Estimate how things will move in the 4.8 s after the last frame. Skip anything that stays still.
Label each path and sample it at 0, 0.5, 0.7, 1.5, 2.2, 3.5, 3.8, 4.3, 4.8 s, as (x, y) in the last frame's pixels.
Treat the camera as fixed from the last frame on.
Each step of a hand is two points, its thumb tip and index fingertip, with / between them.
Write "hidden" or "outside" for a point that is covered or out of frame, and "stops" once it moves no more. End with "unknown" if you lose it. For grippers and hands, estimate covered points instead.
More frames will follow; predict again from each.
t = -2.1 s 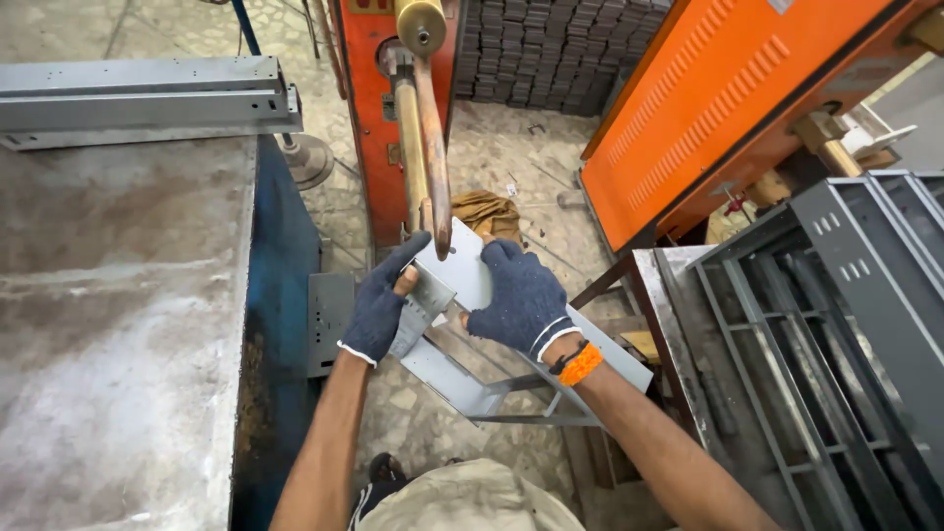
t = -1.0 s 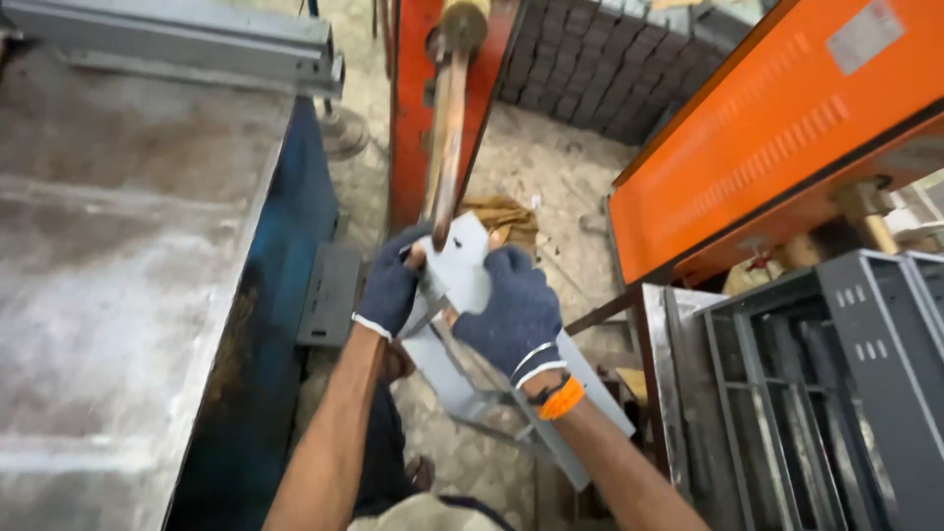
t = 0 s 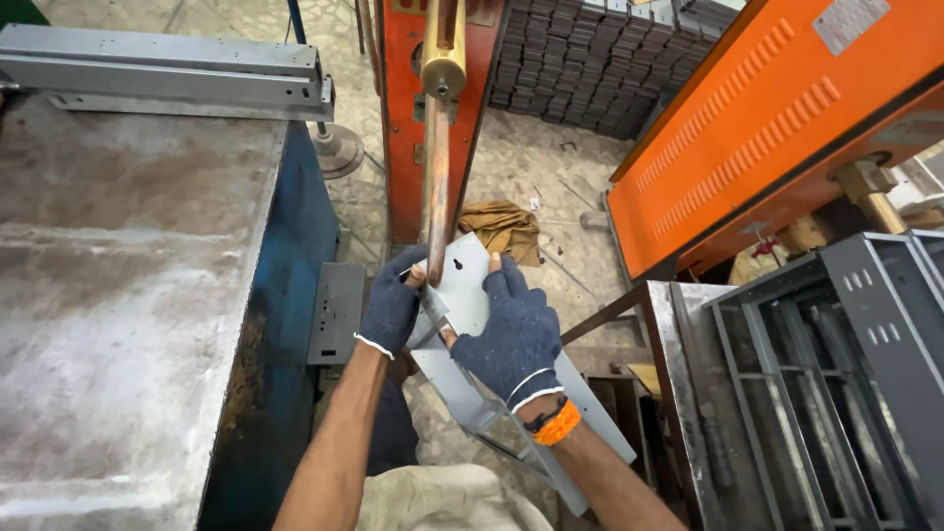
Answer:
left hand: (426, 268)/(434, 257) (423, 263)/(433, 255) (427, 264)/(437, 259) (428, 271)/(440, 255) (436, 269)/(443, 262) (460, 295)/(430, 257) (460, 296)/(431, 258) (449, 291)/(429, 264) (450, 295)/(426, 254)
right hand: (449, 332)/(501, 255) (450, 337)/(502, 257) (451, 335)/(505, 258) (454, 341)/(503, 257) (455, 335)/(502, 256) (463, 347)/(482, 265) (461, 347)/(480, 264) (462, 356)/(482, 273) (454, 339)/(490, 257)

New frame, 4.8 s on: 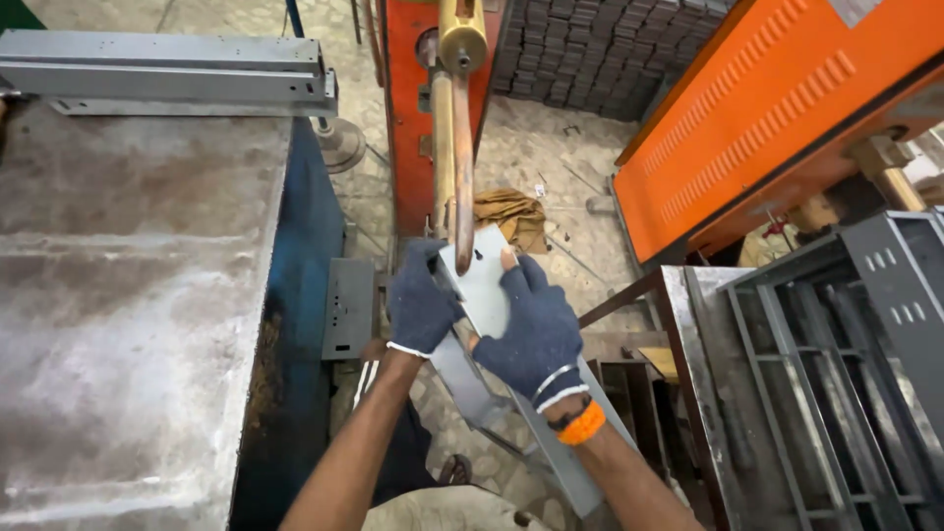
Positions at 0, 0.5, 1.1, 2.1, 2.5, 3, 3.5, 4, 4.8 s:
grey sheet-metal frame: (519, 376) (523, 366) (545, 353) (557, 332) (537, 372) (520, 395) (518, 400) (550, 464) (549, 446)
small flat metal strip: (448, 280) (437, 281) (456, 304) (464, 307) (458, 309) (445, 318) (449, 320) (473, 373) (416, 313)
left hand: (466, 290)/(441, 249) (471, 298)/(431, 245) (483, 317)/(442, 270) (484, 312)/(445, 282) (483, 326)/(445, 278) (472, 340)/(445, 288) (475, 338)/(454, 280) (455, 380)/(469, 341) (410, 338)/(418, 352)
right hand: (475, 335)/(509, 251) (472, 335)/(499, 248) (506, 341)/(509, 258) (524, 341)/(505, 257) (504, 351)/(508, 270) (487, 370)/(508, 288) (480, 370)/(523, 289) (505, 441)/(543, 352) (569, 507)/(629, 399)

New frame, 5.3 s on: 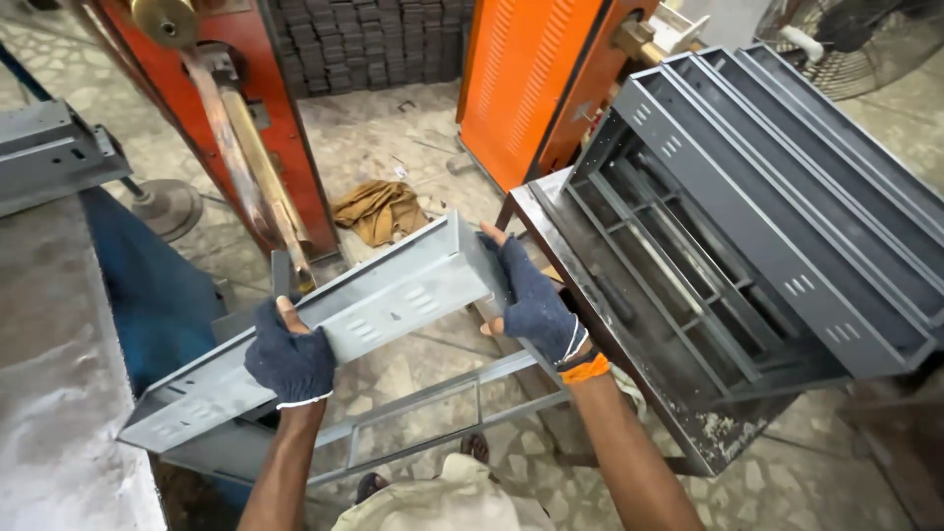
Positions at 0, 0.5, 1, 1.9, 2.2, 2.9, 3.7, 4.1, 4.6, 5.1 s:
grey sheet-metal frame: (361, 347) (303, 370) (325, 348) (327, 366) (328, 359) (278, 425) (262, 383) (273, 393) (279, 396) (292, 389)
small flat metal strip: (280, 277) (365, 281) hidden hidden (148, 265) (257, 301) (177, 293) (266, 306) (355, 262) (335, 248)
left hand: (281, 302)/(290, 308) (357, 315)/(348, 298) (298, 338)/(282, 299) (222, 296)/(200, 267) (142, 284)/(157, 292) (255, 320)/(267, 342) (181, 312)/(208, 324) (246, 330)/(260, 335) (279, 300)/(233, 275) (276, 293)/(253, 278)
right hand: (482, 331)/(484, 226) (393, 341)/(389, 314) (419, 344)/(433, 317) (349, 333)/(377, 334) (415, 289)/(428, 322) (402, 340)/(392, 328) (297, 338)/(324, 248) (296, 308)/(312, 269) (353, 269)/(354, 267) (330, 255)/(324, 245)

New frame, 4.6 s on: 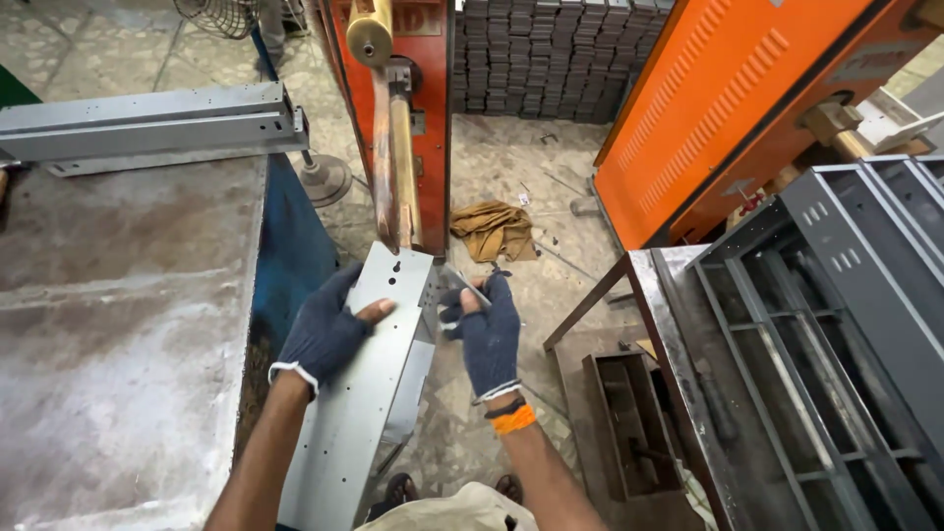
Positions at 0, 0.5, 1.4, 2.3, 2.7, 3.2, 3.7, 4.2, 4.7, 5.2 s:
grey sheet-metal frame: (358, 386) (371, 383) (371, 374) (354, 369) (330, 368) (327, 359) (331, 362) (333, 353) stops
small flat metal strip: (466, 286) (451, 265) (451, 263) (437, 257) stops
left hand: (388, 299)/(358, 262) (388, 292)/(373, 270) (389, 292)/(376, 266) (383, 287)/(371, 268) (359, 274)/(354, 261) stops
right hand: (462, 293)/(463, 290) (444, 270)/(442, 258) (434, 275)/(430, 255) (433, 257)/(419, 245) (418, 260)/(413, 242) stops

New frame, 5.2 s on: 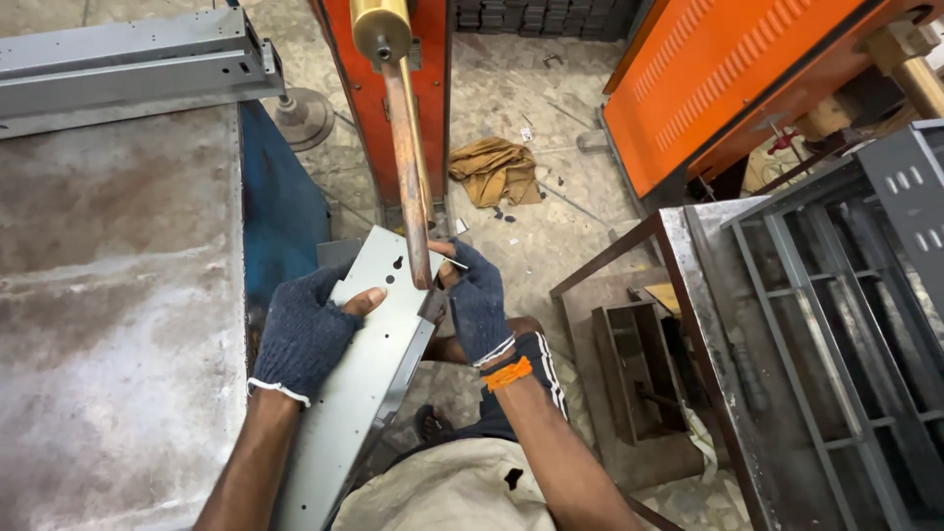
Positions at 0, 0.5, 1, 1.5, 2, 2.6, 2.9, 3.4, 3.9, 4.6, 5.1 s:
right hand: (437, 260)/(427, 247) (437, 260)/(425, 248) (439, 263)/(425, 248) (436, 258)/(426, 246) (414, 322)/(435, 251) (404, 310)/(438, 251) (406, 309)/(436, 253) (441, 266)/(432, 255) (442, 266)/(437, 253) (416, 314)/(443, 258) (414, 318)/(440, 258)

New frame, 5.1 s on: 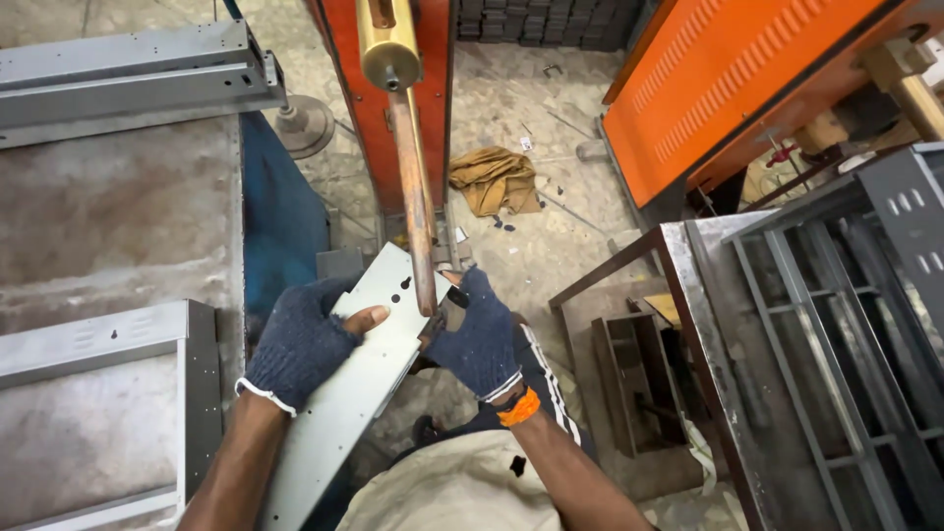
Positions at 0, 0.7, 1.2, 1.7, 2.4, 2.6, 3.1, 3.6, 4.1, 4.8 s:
grey sheet-metal frame: (342, 391) (351, 391) (356, 393) (310, 371) (285, 363) (295, 363) (295, 368) (291, 375) (295, 404) outside
small flat metal strip: (454, 291) (456, 276) (467, 275) (456, 293) (441, 313) (445, 305) (444, 306) (446, 326) (462, 350) (548, 405)
left hand: (386, 311)/(368, 303) (384, 300)/(372, 281) (390, 297)/(374, 284) (381, 267)/(359, 282) (368, 265)/(348, 274) (371, 264)/(344, 285) (373, 263)/(348, 277) (372, 282)/(344, 291) (378, 304)/(358, 307) (437, 412)/(407, 435)
right hand: (413, 335)/(440, 275) (449, 321)/(447, 265) (469, 312)/(464, 266) (466, 338)/(458, 283) (446, 343)/(441, 300) (449, 321)/(448, 297) (446, 327)/(445, 289) (453, 339)/(452, 311) (466, 358)/(466, 341) (572, 424)/(577, 422)

